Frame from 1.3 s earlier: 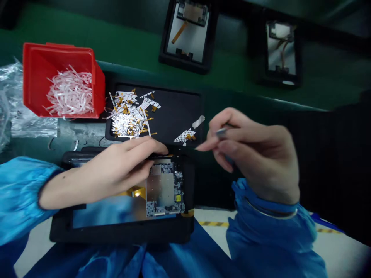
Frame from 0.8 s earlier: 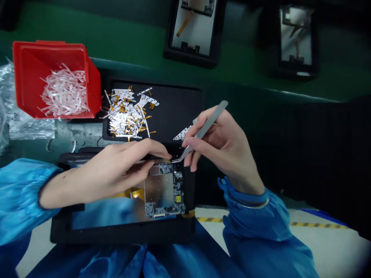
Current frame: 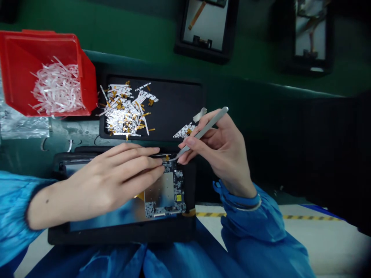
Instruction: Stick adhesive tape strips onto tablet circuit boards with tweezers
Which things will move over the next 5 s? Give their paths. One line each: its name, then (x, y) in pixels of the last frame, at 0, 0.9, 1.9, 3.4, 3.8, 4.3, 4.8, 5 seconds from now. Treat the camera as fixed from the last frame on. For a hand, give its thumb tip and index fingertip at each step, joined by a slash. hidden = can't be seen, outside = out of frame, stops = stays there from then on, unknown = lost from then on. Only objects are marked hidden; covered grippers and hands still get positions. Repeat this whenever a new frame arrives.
metal tweezers: (202, 134) (202, 134) (207, 132) (213, 223) (208, 228) (196, 239) (196, 248) (195, 249)
tablet in black tray: (123, 198) (123, 197) (125, 197) (122, 206) (122, 204) (123, 203) stops
left hand: (145, 182)/(163, 171) (146, 183)/(164, 170) (146, 180)/(166, 167) (149, 175)/(165, 166) (153, 168)/(165, 160) (165, 193)/(170, 180) (168, 207)/(167, 201) (161, 204)/(162, 200)
right hand: (181, 138)/(203, 134) (182, 138)/(205, 134) (181, 140)/(206, 134) (189, 211)/(196, 219) (190, 221)/(181, 227) (183, 224)/(175, 223) (187, 230)/(178, 223) (188, 231)/(176, 223)

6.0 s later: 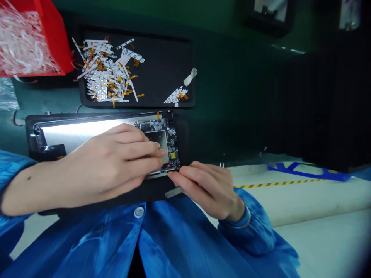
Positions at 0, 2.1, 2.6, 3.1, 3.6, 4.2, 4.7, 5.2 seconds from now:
metal tweezers: (184, 188) (273, 49) hidden hidden hidden (137, 16) (146, 44) (170, 68)
tablet in black tray: (109, 161) hidden (172, 4) outside outside stops
tablet in black tray: (270, 9) (270, 9) outside hidden (120, 165) (114, 167) stops
thin strip with amber tab: hidden hidden hidden hidden hidden hidden (114, 62) (128, 95)
right hand: (177, 177)/(169, 180) (280, 22)/(280, 19) outside outside (122, 91)/(124, 82) (94, 15)/(129, 56) (113, 78)/(119, 70) (149, 96)/(143, 103)

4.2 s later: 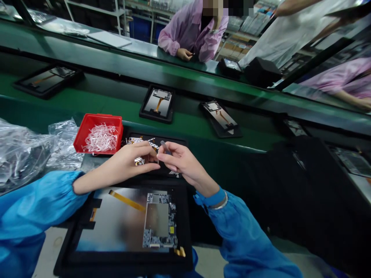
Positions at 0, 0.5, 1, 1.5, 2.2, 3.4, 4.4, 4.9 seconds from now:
metal tweezers: (166, 149) (169, 164) (178, 169) (176, 194) (178, 198) (190, 173) (201, 176) (226, 241)
thin strip with amber tab: hidden (155, 164) (157, 177) (162, 189) (161, 188) (167, 188) stops
left hand: (160, 163)/(152, 167) (158, 167)/(151, 175) (146, 172)/(136, 182) unknown
right hand: (153, 153)/(158, 156) (156, 175)/(157, 169) (167, 178)/(164, 183) (173, 189)/(166, 192) (178, 194)/(164, 190) (177, 178)/(193, 174) (189, 180)/(200, 177) (208, 232)/(208, 249)

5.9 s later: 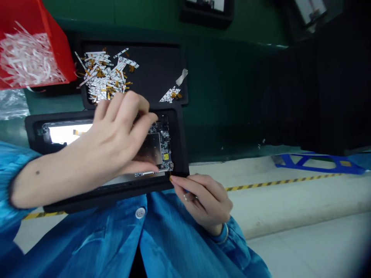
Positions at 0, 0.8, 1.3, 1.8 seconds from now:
metal tweezers: (191, 198) (195, 199) (194, 192) (179, 196)
left hand: (166, 165)/(152, 121) (165, 163)/(165, 142) (154, 153)/(164, 142) (150, 155)/(161, 150)
right hand: (176, 177)/(172, 179) (180, 183)/(181, 181) (174, 175)/(173, 175) (171, 178)/(167, 181)

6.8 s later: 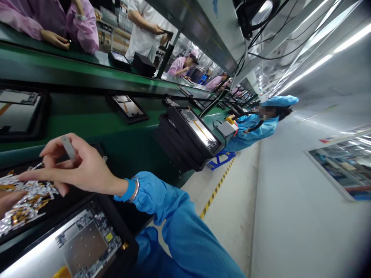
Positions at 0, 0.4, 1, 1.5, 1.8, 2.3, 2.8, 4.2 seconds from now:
metal tweezers: (68, 148) (74, 170) (105, 197) (100, 209) (104, 213) (105, 179) (112, 180) (107, 182)
tablet in black tray: (67, 251) (67, 251) (67, 251) outside outside outside outside outside
thin strip with amber tab: hidden (36, 197) (78, 217) (77, 219) (79, 220) (86, 220) (90, 217) (87, 219)
right hand: (23, 188)/(38, 163) (28, 216)/(44, 196) (86, 208)/(85, 211) (92, 205)/(89, 215) (101, 210)/(87, 215) (95, 179)/(108, 180) (98, 199)/(108, 186) (91, 204)/(106, 183)

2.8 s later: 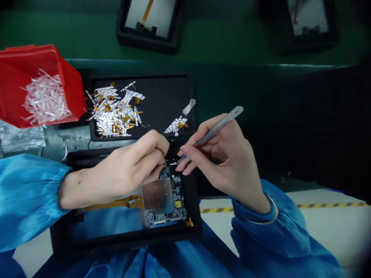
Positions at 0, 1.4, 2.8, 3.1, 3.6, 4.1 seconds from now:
metal tweezers: (209, 135) (200, 134) (258, 178) (213, 257) (217, 252) (206, 252)
tablet in black tray: (125, 202) (124, 202) (124, 201) (119, 205) (118, 203) (117, 202)
left hand: (163, 159)/(158, 169) (140, 190)/(159, 176) (135, 186)/(163, 175) (168, 206)/(171, 193) (177, 219)/(169, 217) (163, 214)/(159, 212)
right hand: (180, 150)/(197, 141) (171, 152)/(197, 135) (240, 168)/(234, 186) (205, 243)/(192, 230) (190, 221)/(189, 227) (190, 225)/(183, 231)

